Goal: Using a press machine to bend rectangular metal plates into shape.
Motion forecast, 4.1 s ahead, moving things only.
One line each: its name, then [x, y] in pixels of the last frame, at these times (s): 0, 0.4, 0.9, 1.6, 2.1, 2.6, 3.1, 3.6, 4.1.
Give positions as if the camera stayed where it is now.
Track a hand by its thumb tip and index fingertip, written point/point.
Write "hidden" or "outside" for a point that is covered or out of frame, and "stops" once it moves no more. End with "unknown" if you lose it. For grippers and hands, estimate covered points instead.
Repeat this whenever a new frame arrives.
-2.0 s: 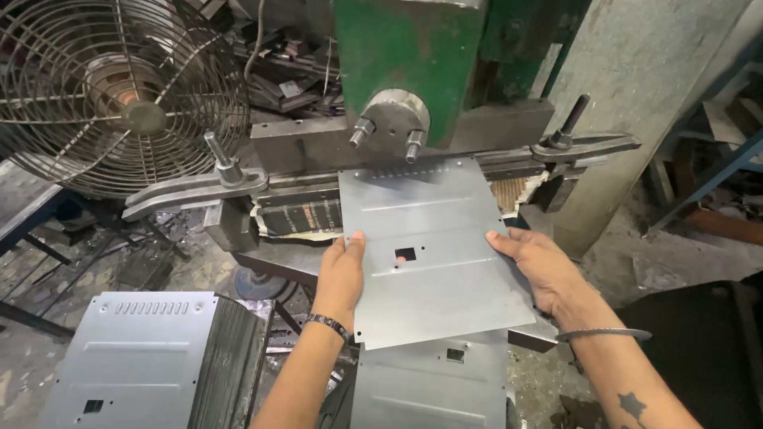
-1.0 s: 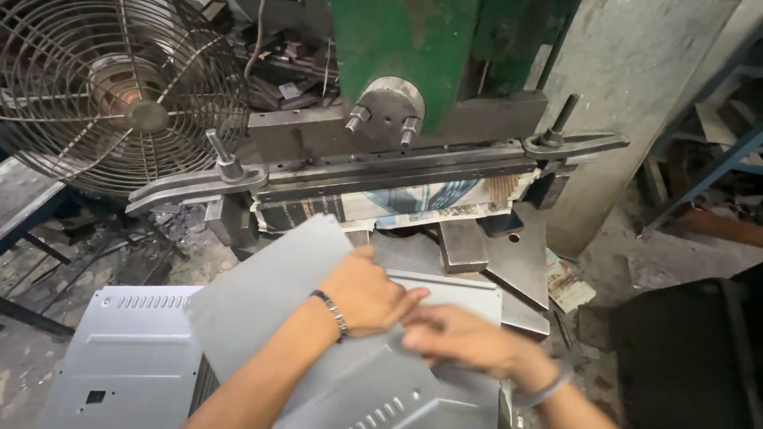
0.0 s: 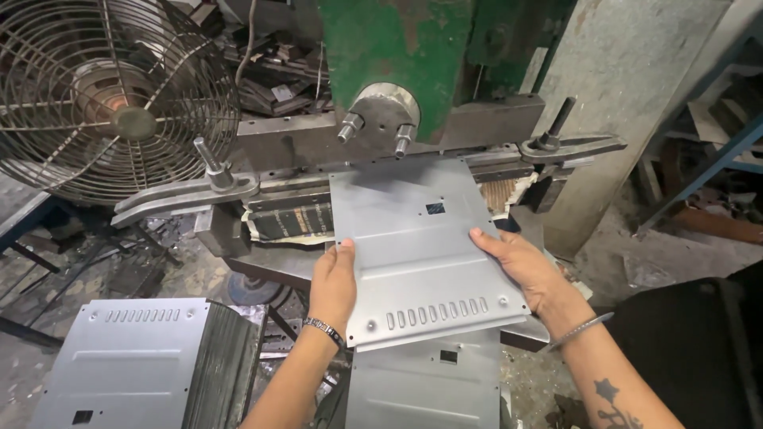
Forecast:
grey louvered metal plate: [420, 248] [418, 254] [418, 360] [416, 377] stops
grey louvered metal plate: [124, 384] [124, 384] [124, 384] [124, 384] [155, 384] [175, 383] [405, 256] [413, 256] [415, 255]
left hand: [346, 242]/[361, 250] [348, 246]/[352, 244] [357, 349]/[330, 327] [202, 297]/[198, 296] unknown
right hand: [475, 233]/[462, 240] [479, 232]/[467, 234] [473, 363]/[541, 333] [510, 356]/[546, 338] [463, 339]/[479, 314] [447, 354]/[438, 345] [474, 233]/[468, 237] stops

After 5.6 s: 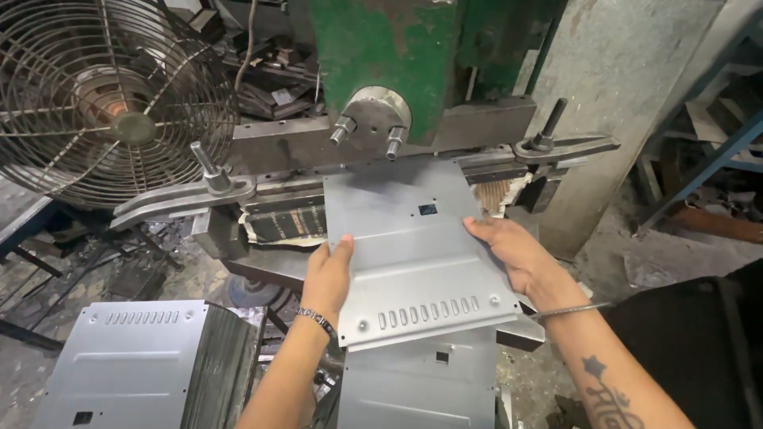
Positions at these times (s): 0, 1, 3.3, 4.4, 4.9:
grey louvered metal plate: [412, 248] [413, 250] [411, 381] stops
grey louvered metal plate: [123, 385] [123, 385] [164, 399] [409, 250] [408, 259]
left hand: [347, 237]/[353, 240] [347, 237]/[358, 235] outside [342, 251]/[359, 268] [345, 262]/[343, 288]
right hand: [466, 222]/[455, 234] [468, 221]/[459, 235] [459, 333]/[460, 317] [472, 236]/[466, 242] [473, 240]/[462, 243]

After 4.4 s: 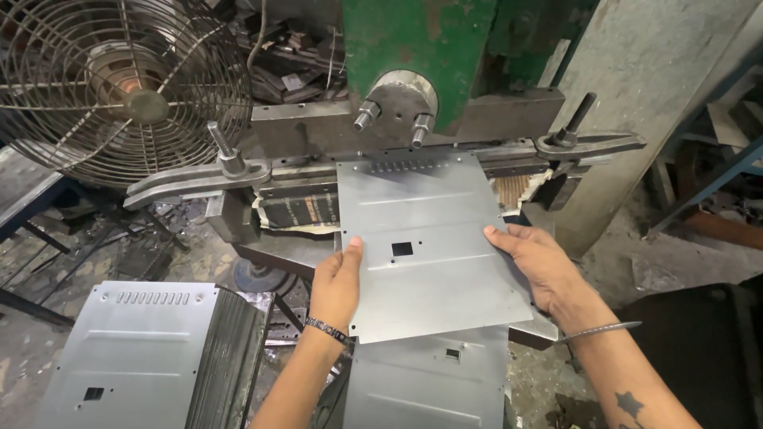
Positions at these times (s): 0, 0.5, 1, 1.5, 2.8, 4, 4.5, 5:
grey louvered metal plate: [427, 243] [424, 252] [365, 344] [400, 317] [430, 243] [409, 372] stops
left hand: [355, 241]/[372, 259] [357, 253]/[353, 279] [326, 236]/[321, 268] [389, 254]/[355, 209] [362, 215]/[368, 217] [207, 280]/[186, 270] unknown
right hand: [489, 232]/[481, 238] [489, 236]/[477, 239] [556, 263]/[492, 268] [447, 294]/[432, 291] [487, 219]/[475, 232] [479, 357]/[533, 320] [456, 344]/[491, 308] [443, 342]/[468, 304]

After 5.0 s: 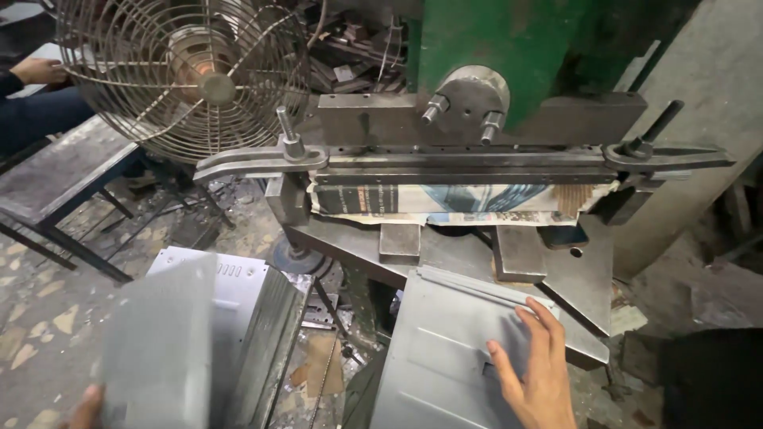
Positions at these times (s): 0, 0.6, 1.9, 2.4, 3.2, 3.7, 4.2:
grey louvered metal plate: hidden [140, 390] hidden hidden [469, 268] [494, 247] [491, 247]
right hand: [492, 344]/[522, 309] [488, 336]/[507, 300] [475, 345]/[487, 307] [464, 351]/[473, 312] [531, 258]/[514, 259] [550, 227]/[537, 235] [548, 227]/[535, 235]

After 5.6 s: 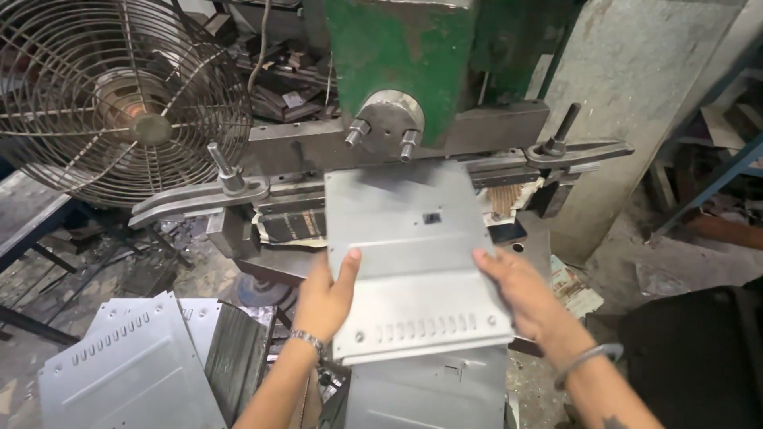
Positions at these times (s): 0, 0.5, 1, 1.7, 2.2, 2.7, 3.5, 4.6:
grey louvered metal plate: [412, 256] [417, 254] [421, 258] [423, 371] [427, 384] stops
grey louvered metal plate: [129, 384] [129, 384] [129, 384] [129, 384] [186, 353] [218, 335] [416, 260] [419, 258]
left hand: [357, 257]/[324, 246] [354, 246]/[365, 244] [360, 251]/[358, 256] [376, 379]/[323, 349] unknown
right hand: [475, 254]/[459, 256] [477, 242]/[466, 250] [484, 248]/[476, 250] [451, 409]/[497, 353] [478, 362]/[499, 328] [457, 334]/[440, 321] [479, 250]/[470, 258] [476, 247]/[471, 252]

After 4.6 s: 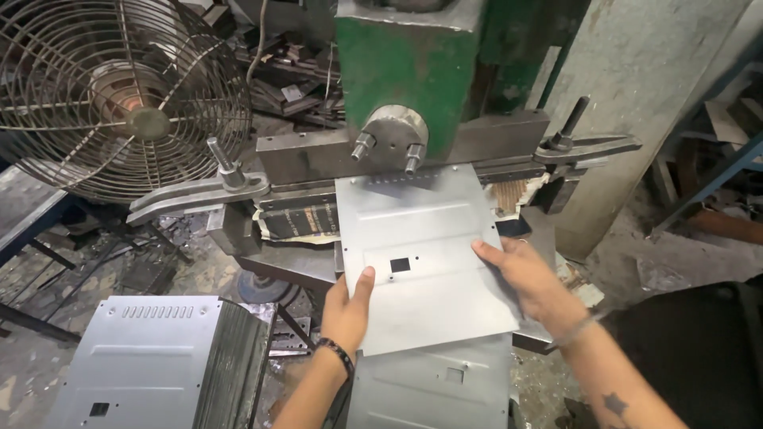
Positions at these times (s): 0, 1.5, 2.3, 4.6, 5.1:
grey louvered metal plate: [423, 257] [426, 252] [424, 253] [423, 374] [423, 374]
left hand: [369, 269]/[374, 267] [360, 238]/[362, 238] [358, 236]/[364, 235] unknown
right hand: [476, 245]/[470, 250] [486, 229]/[470, 237] [484, 228]/[472, 235] [491, 354]/[518, 317] [466, 358]/[485, 323]

